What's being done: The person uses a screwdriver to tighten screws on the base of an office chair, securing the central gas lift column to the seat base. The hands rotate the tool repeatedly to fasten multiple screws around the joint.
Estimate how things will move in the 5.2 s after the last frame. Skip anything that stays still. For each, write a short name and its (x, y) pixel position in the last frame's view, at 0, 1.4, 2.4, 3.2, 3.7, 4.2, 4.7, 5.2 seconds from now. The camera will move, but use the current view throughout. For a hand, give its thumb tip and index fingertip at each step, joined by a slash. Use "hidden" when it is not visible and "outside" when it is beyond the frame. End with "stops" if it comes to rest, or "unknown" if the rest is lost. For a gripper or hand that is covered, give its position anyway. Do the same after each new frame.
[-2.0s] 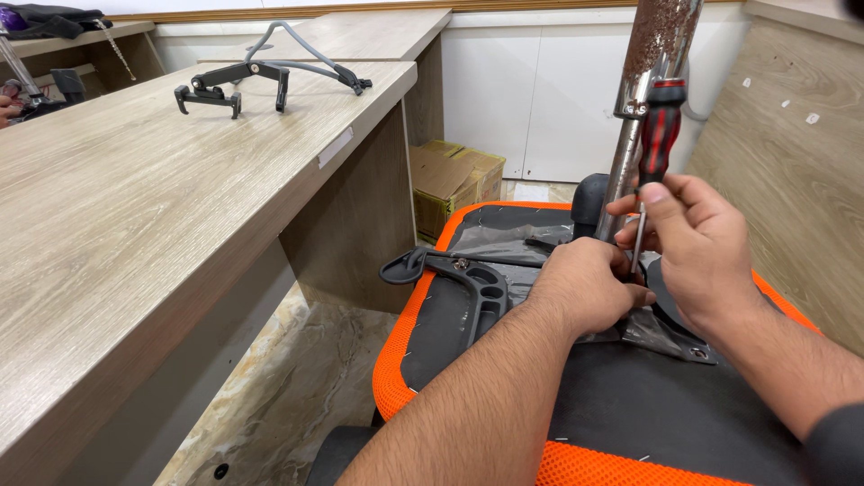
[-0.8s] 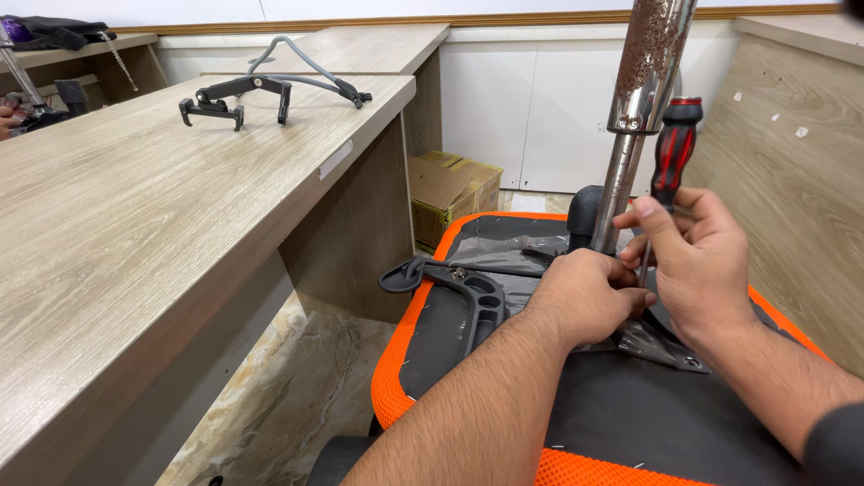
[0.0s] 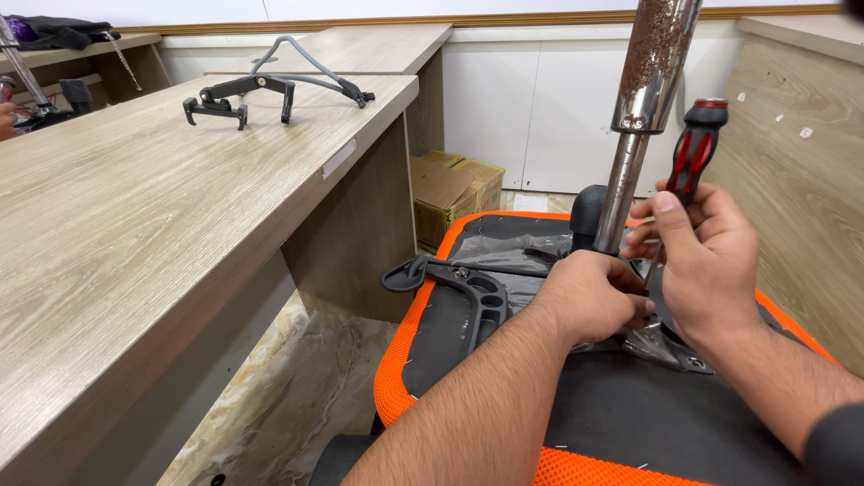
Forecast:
red and black screwdriver: (680, 189) (691, 202) (656, 201) (659, 202) (666, 202) (654, 202) (669, 204) (692, 202)
left hand: (653, 311)/(644, 300) (622, 297)/(626, 285) (630, 301)/(631, 296) (630, 301)/(630, 299) (629, 299)/(630, 295) (629, 303)/(628, 296) (631, 307)/(623, 292) (619, 309)/(617, 288)
right hand: (663, 195)/(661, 188) (675, 204)/(669, 178) (643, 212)/(631, 214) (635, 214)/(629, 211) (639, 213)/(635, 211) (629, 221)/(637, 213) (650, 218)/(628, 214) (679, 203)/(648, 204)

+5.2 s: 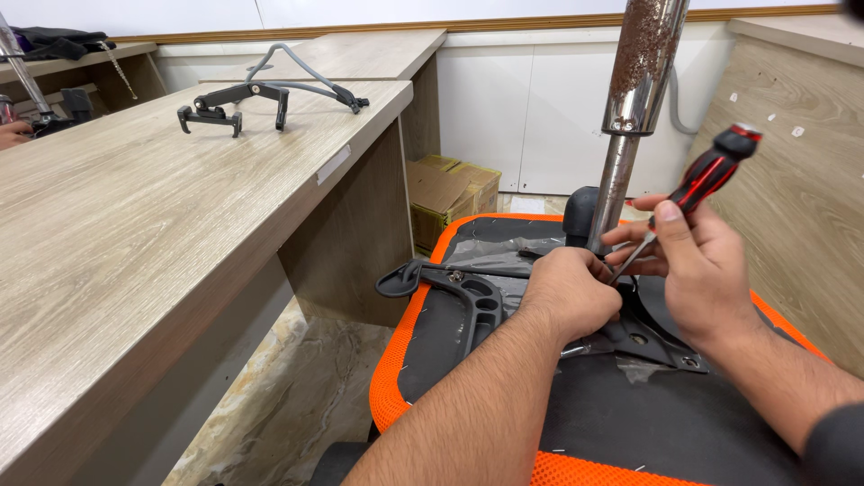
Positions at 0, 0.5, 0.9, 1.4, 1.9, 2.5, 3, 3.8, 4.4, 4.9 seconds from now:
red and black screwdriver: (682, 203) (703, 222) (660, 257) (665, 256) (662, 260) (654, 262) (654, 261) (653, 261) (655, 260) (747, 206)
left hand: (612, 310)/(610, 289) (591, 268)/(587, 252) (581, 227)/(585, 212) (585, 222)/(595, 217) (602, 226)/(594, 237) (612, 220)/(601, 233) (610, 222)/(601, 236) (595, 216)/(591, 227) (594, 222)/(597, 227) (615, 253)/(610, 261)
right hand: (668, 204)/(638, 205) (700, 204)/(683, 214) (625, 251)/(627, 249) (624, 241)/(631, 241) (625, 246)/(626, 246) (621, 247)/(623, 248) (618, 251)/(618, 250) (616, 245)/(617, 245) (613, 242)/(613, 242) (736, 186)/(742, 183)

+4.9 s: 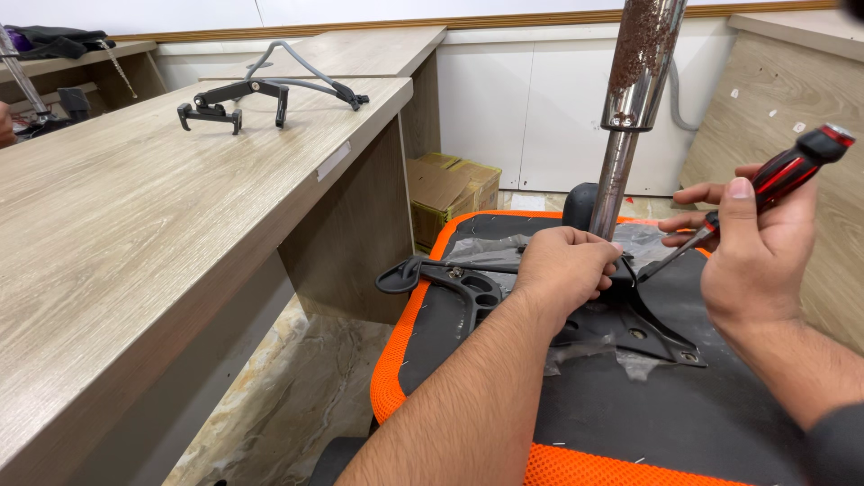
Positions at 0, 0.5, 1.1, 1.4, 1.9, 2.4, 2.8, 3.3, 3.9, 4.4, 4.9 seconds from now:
red and black screwdriver: (749, 203) (759, 231) (743, 249) (740, 257) (732, 266) (730, 271) (726, 263) (730, 260) (731, 272) (729, 264) (737, 256)
left hand: (615, 250)/(611, 258) (591, 247)/(595, 249) (593, 248)/(595, 244) (592, 254)/(586, 238) (597, 270)/(586, 248) (594, 273)/(585, 252) stops
right hand: (737, 182)/(744, 180) (782, 205)/(780, 210) (746, 229)/(748, 238) (749, 238)/(747, 251) (744, 251)/(742, 256) (743, 258)/(743, 266) (745, 252)/(728, 251) outside/(750, 248) (832, 268)/(795, 269) (821, 252)/(799, 252) (845, 265)/(802, 274)

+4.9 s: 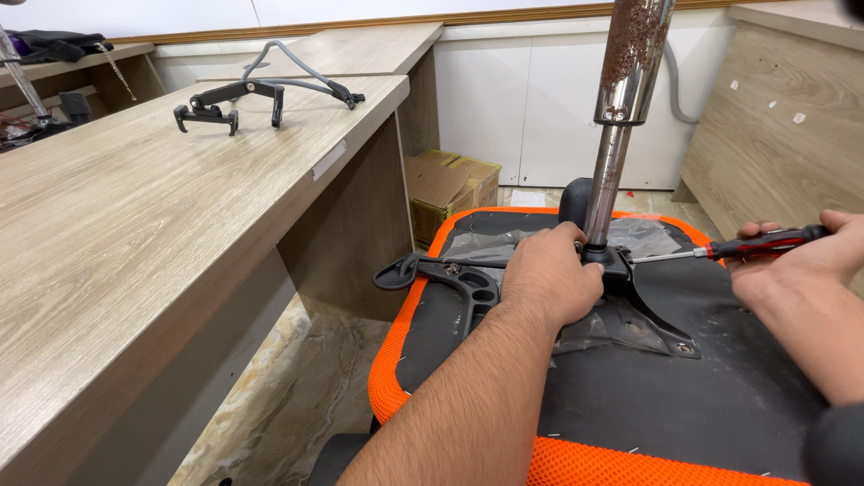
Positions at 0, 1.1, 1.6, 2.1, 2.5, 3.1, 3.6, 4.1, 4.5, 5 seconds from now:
red and black screwdriver: (736, 248) (679, 219) (657, 235) (712, 216) (684, 237) (680, 225) (638, 258) (607, 294) (601, 309) (605, 310)
left hand: (596, 271)/(577, 243) (589, 257)/(580, 243) (605, 265)/(591, 261) (598, 280)/(598, 257) (589, 243)/(581, 236) (553, 252)/(552, 243) (555, 280)/(553, 258) (574, 293)/(554, 263) (558, 297)/(553, 267) (563, 289)/(546, 254)
right hand: (844, 256)/(801, 266) (638, 208)/(671, 200) (628, 233)/(651, 211) (759, 163)/(759, 174) (725, 174)/(724, 190) (724, 174)/(733, 193) (634, 237)/(648, 235) (562, 298)/(596, 285) (559, 319)/(587, 298) (576, 316)/(592, 313)

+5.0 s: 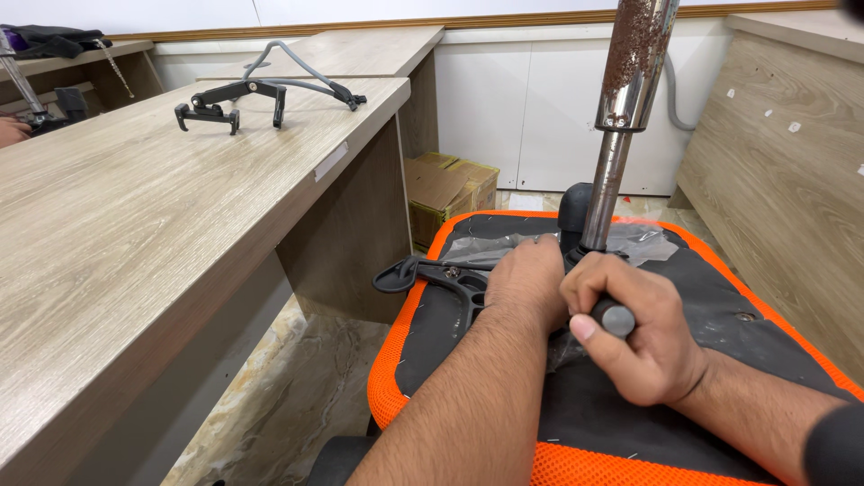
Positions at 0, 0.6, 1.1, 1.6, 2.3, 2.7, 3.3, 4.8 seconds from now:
red and black screwdriver: (606, 313) (612, 331) (617, 337) (602, 353) (594, 369) (592, 371) (604, 361) (621, 345)
left hand: (563, 292)/(546, 258) (565, 279)/(549, 256) (563, 273)/(552, 255) (553, 276)/(553, 258) (568, 294)/(556, 265) (564, 300)/(552, 264) (566, 283)/(553, 258) (562, 269)/(551, 255)
right hand: (578, 319)/(593, 316) (586, 330)/(592, 331) (593, 341)/(599, 339) (579, 362)/(583, 353) (577, 387)/(583, 374) (577, 387)/(581, 374) (585, 371)/(586, 361) (598, 349)/(603, 352)

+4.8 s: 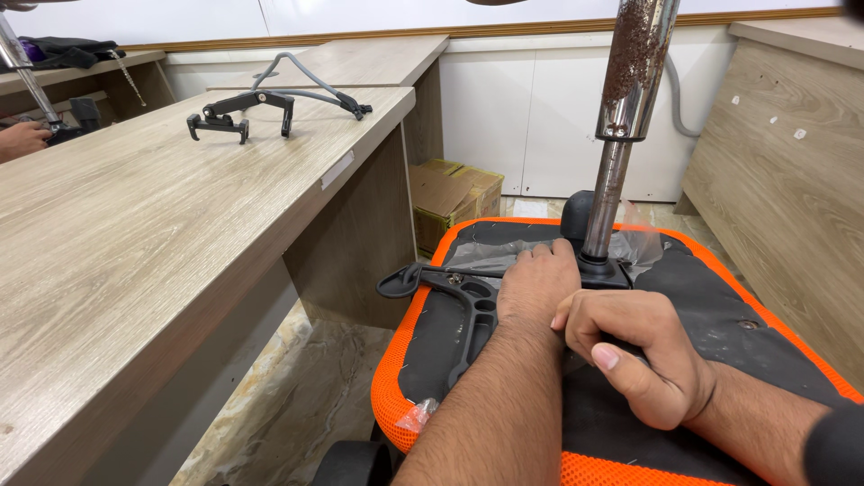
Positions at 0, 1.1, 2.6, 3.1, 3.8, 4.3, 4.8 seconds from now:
red and black screwdriver: (621, 351) (609, 363) (610, 331) (605, 336) (616, 320) (628, 333) (640, 330)
left hand: (565, 274)/(554, 261) (561, 298)/(553, 261) (565, 294)/(555, 265) (566, 298)/(556, 264) (575, 299)/(556, 268) stops
right hand: (598, 355)/(604, 358) (585, 374)/(594, 362) (591, 344)/(595, 346) (583, 347)/(593, 352) (593, 322)/(601, 336) (592, 336)/(606, 338) (602, 327)/(609, 317)

